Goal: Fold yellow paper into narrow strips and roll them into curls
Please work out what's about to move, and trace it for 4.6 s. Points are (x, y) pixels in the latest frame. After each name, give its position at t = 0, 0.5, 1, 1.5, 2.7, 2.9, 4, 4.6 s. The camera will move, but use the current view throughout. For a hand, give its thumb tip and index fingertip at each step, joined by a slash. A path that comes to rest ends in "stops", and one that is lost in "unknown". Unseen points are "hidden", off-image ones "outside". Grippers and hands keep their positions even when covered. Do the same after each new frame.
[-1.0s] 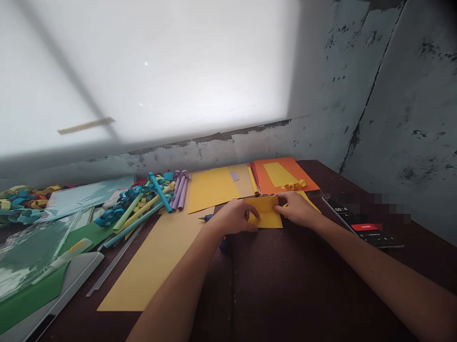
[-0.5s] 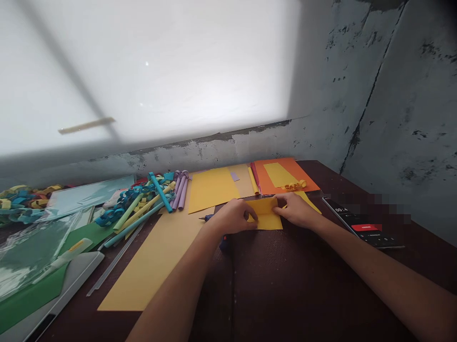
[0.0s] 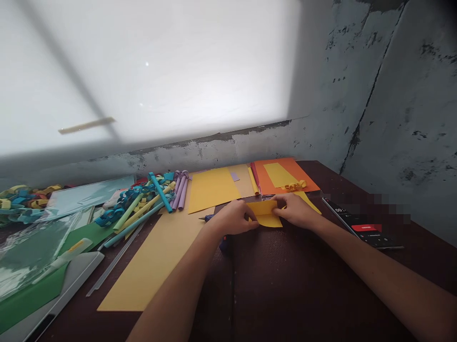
left hand: (257, 225)/(257, 227) (259, 221)/(255, 229) (256, 222)/(257, 226) (266, 226)/(265, 229) (278, 245)/(269, 225) (277, 244)/(269, 225) (276, 244)/(267, 225) (276, 242)/(268, 229)
right hand: (275, 211)/(267, 207) (277, 227)/(274, 221) (275, 218)/(273, 222) (274, 217)/(270, 220) (280, 213)/(274, 214) (281, 222)/(273, 225) (277, 227)/(273, 226) (275, 227)/(269, 224)

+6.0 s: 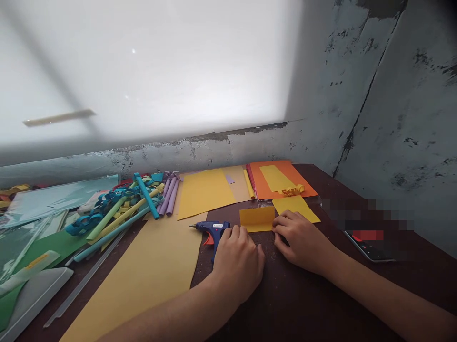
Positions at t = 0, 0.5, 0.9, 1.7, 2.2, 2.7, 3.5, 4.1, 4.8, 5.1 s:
small folded yellow paper: (257, 219) (260, 219) (260, 219) (261, 224) (265, 227) (263, 226) (260, 226) stops
left hand: (259, 245)/(250, 246) (257, 239)/(252, 241) (251, 236)/(255, 232) (255, 240)/(256, 244) (253, 241)/(254, 249) (254, 240)/(255, 248) (282, 267)/(274, 261) (280, 267)/(271, 246) (280, 268)/(270, 245) (280, 267)/(269, 243)
right hand: (277, 233)/(274, 240) (278, 231)/(276, 235) (276, 229)/(276, 236) (280, 231)/(275, 237) (320, 214)/(320, 218) (281, 230)/(275, 231) (277, 233)/(272, 238) (276, 231)/(272, 237) (281, 234)/(272, 239) (280, 235)/(271, 239)

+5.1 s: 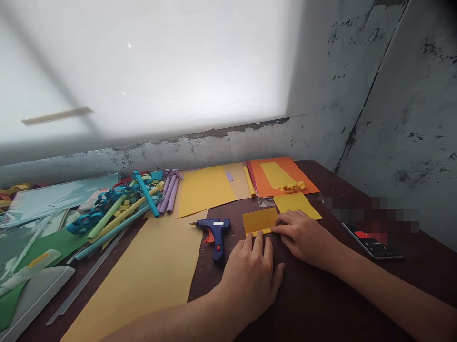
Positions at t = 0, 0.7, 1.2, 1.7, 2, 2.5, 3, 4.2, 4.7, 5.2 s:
left hand: (281, 265)/(270, 240) (281, 265)/(269, 240) (281, 265)/(270, 240) (282, 263)/(271, 238) (283, 264)/(271, 242) (281, 263)/(272, 244) (277, 260)/(267, 246) (250, 230)/(250, 237) (253, 230)/(251, 237) (254, 225)/(256, 229)
right hand: (281, 232)/(273, 236) (281, 233)/(273, 237) (282, 235)/(275, 240) (284, 231)/(278, 237) (287, 229)/(284, 238) (289, 228)/(284, 238) (283, 236)/(275, 242) (279, 225)/(276, 230) (278, 225)/(273, 228) (277, 219)/(276, 224)

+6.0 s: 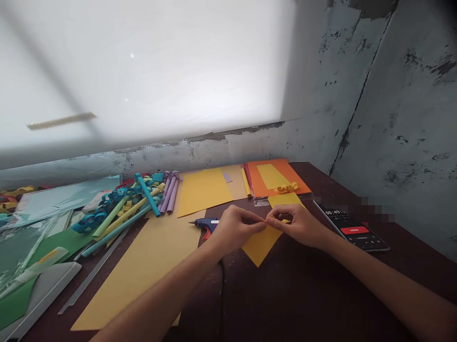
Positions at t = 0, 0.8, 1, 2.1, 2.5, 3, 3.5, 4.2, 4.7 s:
small folded yellow paper: (261, 243) (258, 236) (256, 234) (257, 230) (261, 225) (264, 213) (265, 208) (264, 214) (260, 218)
left hand: (269, 226)/(268, 228) (261, 218)/(259, 222) (260, 218)/(259, 221) (259, 218)/(257, 222) (259, 218)/(257, 224) (259, 215)/(257, 222) (260, 216)/(257, 222) (258, 211)/(258, 218) (259, 213)/(259, 218)
right hand: (266, 220)/(267, 227) (257, 212)/(257, 217) (255, 211)/(254, 214) (254, 209)/(255, 212) (255, 208)/(259, 214) (256, 207)/(255, 210) (256, 209)/(255, 209) (259, 197)/(260, 205) (260, 197)/(256, 204)

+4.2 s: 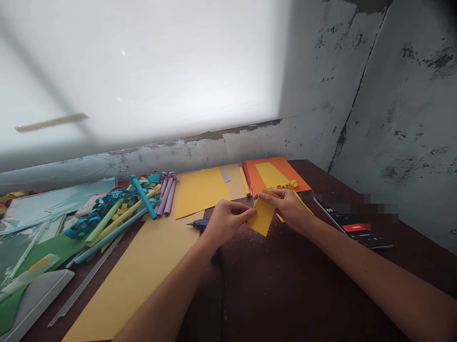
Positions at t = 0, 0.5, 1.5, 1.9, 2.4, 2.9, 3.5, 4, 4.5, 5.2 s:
small folded yellow paper: (264, 213) (259, 218) (265, 207) (267, 200) (267, 205) (260, 219) (255, 206) (249, 196) (252, 190) (260, 223)
left hand: (258, 210)/(258, 218) (258, 212)/(259, 217) (259, 209)/(258, 220) (257, 209)/(257, 217) (259, 212)/(260, 216) (260, 213)/(260, 217) (254, 202)/(255, 207) (241, 194)/(238, 200) (239, 194)/(242, 197) (250, 216)/(251, 214)
right hand: (259, 196)/(259, 204) (259, 195)/(256, 203) (263, 192)/(261, 193) (260, 195)/(260, 194) (259, 198)/(259, 199) (257, 199)/(258, 207) (256, 200)/(248, 200) (259, 203)/(257, 200) (266, 197)/(262, 196) (268, 214)/(266, 213)

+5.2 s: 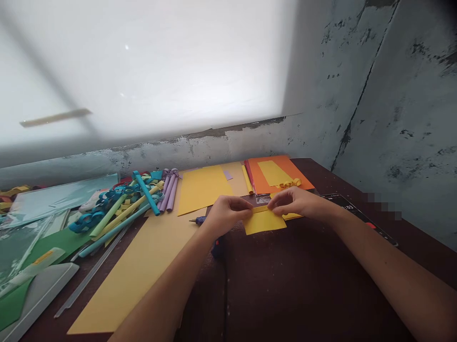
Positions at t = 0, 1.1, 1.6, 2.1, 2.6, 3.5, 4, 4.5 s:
small folded yellow paper: (264, 220) (268, 230) (268, 230) (267, 225) stops
left hand: (253, 213)/(254, 211) (252, 226)/(262, 227) (253, 228)/(262, 229) (269, 236)/(264, 231) (262, 227)/(261, 230) (261, 226)/(260, 230) (258, 226)/(261, 229) (254, 230)/(259, 235)
right hand: (272, 212)/(270, 210) (272, 215)/(262, 212) (281, 242)/(268, 229) (279, 232)/(271, 231) (272, 210)/(267, 207) (271, 223)/(266, 224) stops

